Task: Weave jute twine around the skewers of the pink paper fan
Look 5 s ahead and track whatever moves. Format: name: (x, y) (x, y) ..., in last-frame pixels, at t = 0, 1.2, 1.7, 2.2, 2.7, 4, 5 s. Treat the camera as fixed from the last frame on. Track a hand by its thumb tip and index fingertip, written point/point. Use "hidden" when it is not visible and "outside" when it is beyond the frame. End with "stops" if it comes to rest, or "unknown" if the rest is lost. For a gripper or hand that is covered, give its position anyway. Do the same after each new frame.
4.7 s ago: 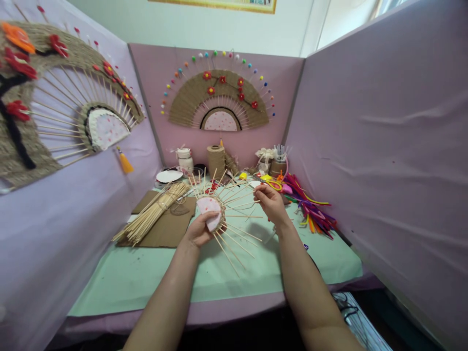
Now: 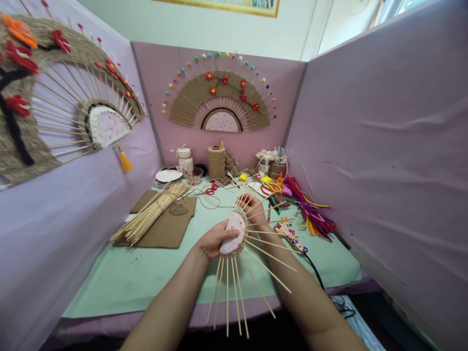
pink paper fan with skewers: (235, 233) (218, 227) (224, 237) (230, 241) (229, 240) (224, 239) (224, 239)
jute twine strand: (234, 205) (250, 201) (248, 197) (226, 205) (225, 205) (251, 199) (249, 200)
left hand: (240, 232)/(243, 225) (222, 215)/(226, 216) (233, 225)/(236, 226) (239, 229)/(240, 228) (235, 224)/(239, 224) (234, 222)/(239, 225) (233, 220)/(238, 223)
right hand: (237, 200)/(239, 199) (261, 193)/(261, 188) (254, 193)/(255, 190) (227, 205)/(229, 203) (227, 206)/(229, 204) (259, 188)/(262, 187) (257, 190)/(257, 189)

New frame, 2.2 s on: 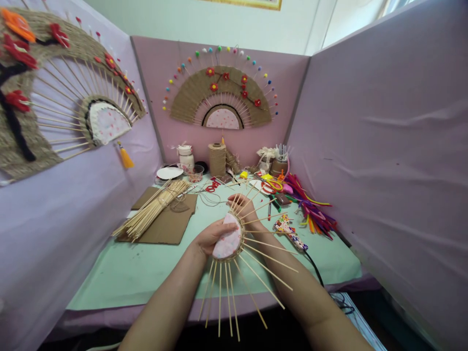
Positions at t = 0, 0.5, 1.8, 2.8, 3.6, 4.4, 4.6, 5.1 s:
pink paper fan with skewers: (230, 238) (229, 236) (224, 236) (224, 236) (229, 234) (225, 223) stops
jute twine strand: (226, 202) (225, 202) (252, 196) (249, 198) (226, 204) (230, 201) stops
left hand: (239, 226)/(241, 225) (235, 221)/(239, 221) (234, 219)/(239, 222) (233, 217)/(238, 220) (235, 218)/(235, 217) (225, 205)/(225, 208) (227, 207)/(225, 204) (231, 209)/(220, 203)
right hand: (227, 202)/(229, 200) (228, 203)/(230, 202) (260, 186)/(262, 185) (257, 187)/(258, 187) (228, 207)/(228, 209) (233, 203)/(232, 201) (233, 205)/(233, 200) (234, 207)/(235, 202)

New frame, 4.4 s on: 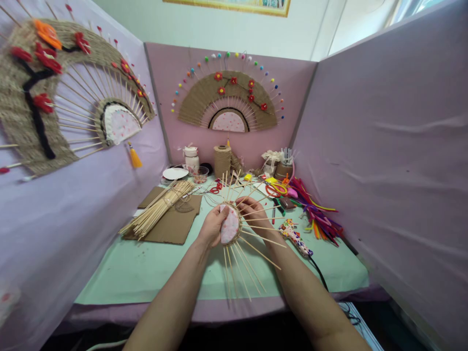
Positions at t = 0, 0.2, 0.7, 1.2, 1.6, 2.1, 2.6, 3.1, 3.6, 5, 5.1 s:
pink paper fan with skewers: (230, 224) (230, 226) (233, 226) (235, 231) (230, 231) (230, 239) (233, 240) (235, 245) (240, 243) (225, 205) (225, 205)
jute twine strand: (235, 203) (235, 203) (235, 204) (237, 202) (238, 205) (252, 202) (257, 198) (257, 199) (223, 209) (194, 229) (194, 229)
left hand: (231, 206)/(230, 210) (233, 209)/(230, 206) (236, 211)/(226, 204) (241, 215)/(232, 205) (236, 217)/(235, 206) (239, 225)/(241, 216) (241, 226)/(243, 219) (245, 230)/(247, 223) (249, 226)/(250, 225) (217, 203)/(216, 201) (216, 204)/(215, 203)
right hand: (238, 205)/(237, 203) (239, 207)/(239, 202) (239, 209)/(241, 204) (241, 204)/(243, 196) (238, 211)/(237, 211) (266, 194)/(264, 191) (267, 191)/(270, 188) (267, 190)/(269, 188) (226, 218)/(225, 215) (225, 212)/(219, 198) (224, 213)/(218, 200)

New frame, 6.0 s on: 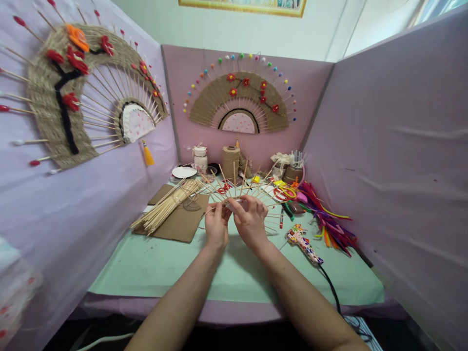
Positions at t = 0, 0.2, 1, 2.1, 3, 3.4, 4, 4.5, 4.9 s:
pink paper fan with skewers: (234, 205) (234, 205) (236, 202) (236, 202) (213, 197) (215, 198) (212, 198) stops
jute twine strand: (203, 226) (203, 226) (203, 226) (203, 226) (203, 226) (234, 214) (232, 215) (231, 214) (242, 228)
left hand: (221, 202)/(218, 205) (222, 203)/(219, 207) (222, 204)/(221, 203) (236, 208)/(237, 195) (222, 200)/(217, 195) (225, 202)/(220, 198) (223, 200)/(220, 197) stops
right hand: (236, 212)/(230, 199) (238, 211)/(231, 200) (247, 212)/(240, 197) (238, 212)/(234, 200) (239, 213)/(237, 206) (236, 213)/(235, 210) (234, 214)/(232, 217) (236, 219)/(232, 223) (258, 238)/(258, 234)

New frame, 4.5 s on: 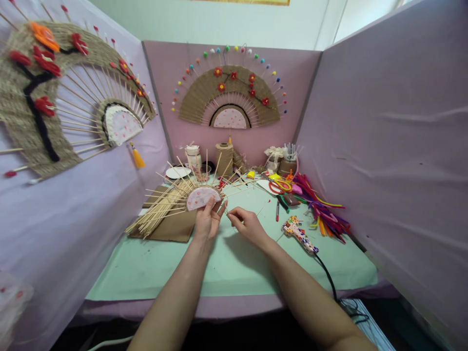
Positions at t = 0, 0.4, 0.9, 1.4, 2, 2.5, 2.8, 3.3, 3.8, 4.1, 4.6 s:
pink paper fan with skewers: (204, 197) (204, 196) (205, 196) (206, 196) (211, 198) (221, 200) stops
jute twine strand: (225, 212) (237, 224) stops
floral patterned glue gun: (298, 233) (298, 233) (299, 231) (299, 229) (271, 222) (262, 223) stops
left hand: (215, 198)/(210, 196) (214, 197)/(211, 197) (213, 197)/(211, 197) (216, 197)/(213, 196) (220, 200)/(216, 198) (233, 206)/(228, 199) stops
right hand: (231, 216)/(228, 220) (253, 233)/(254, 229) (288, 226)/(286, 228) (294, 238)/(301, 225) (270, 234)/(267, 235) (256, 231)/(256, 227) stops

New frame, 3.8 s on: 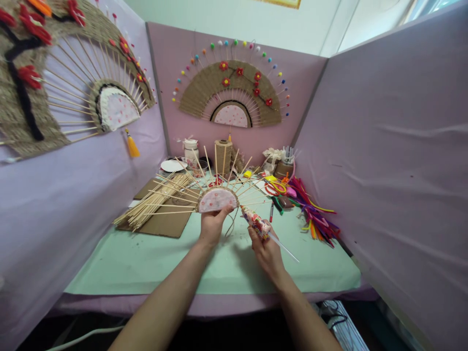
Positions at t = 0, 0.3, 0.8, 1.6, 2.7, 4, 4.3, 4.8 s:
pink paper fan with skewers: (218, 199) (218, 199) (217, 198) (212, 196) (205, 191) (210, 198) (204, 198) (206, 199)
jute twine strand: (232, 224) (232, 224) (232, 224) (232, 224) (241, 206) (231, 206) (229, 213) (227, 209)
floral patterned glue gun: (257, 223) (257, 223) (257, 223) (286, 225) (293, 235) stops
left hand: (231, 205)/(226, 199) (231, 206)/(226, 199) (230, 205)/(226, 199) (224, 201)/(219, 195) (218, 196)/(213, 191) (218, 199)/(219, 198) (213, 198)/(213, 196) (215, 200)/(215, 197)
right hand: (251, 230)/(252, 228) (251, 229)/(252, 228) (250, 229)/(251, 229) (282, 224)/(284, 212) (257, 201)/(257, 202) (224, 212)/(219, 214) (238, 203)/(235, 198) (232, 206)/(227, 198)

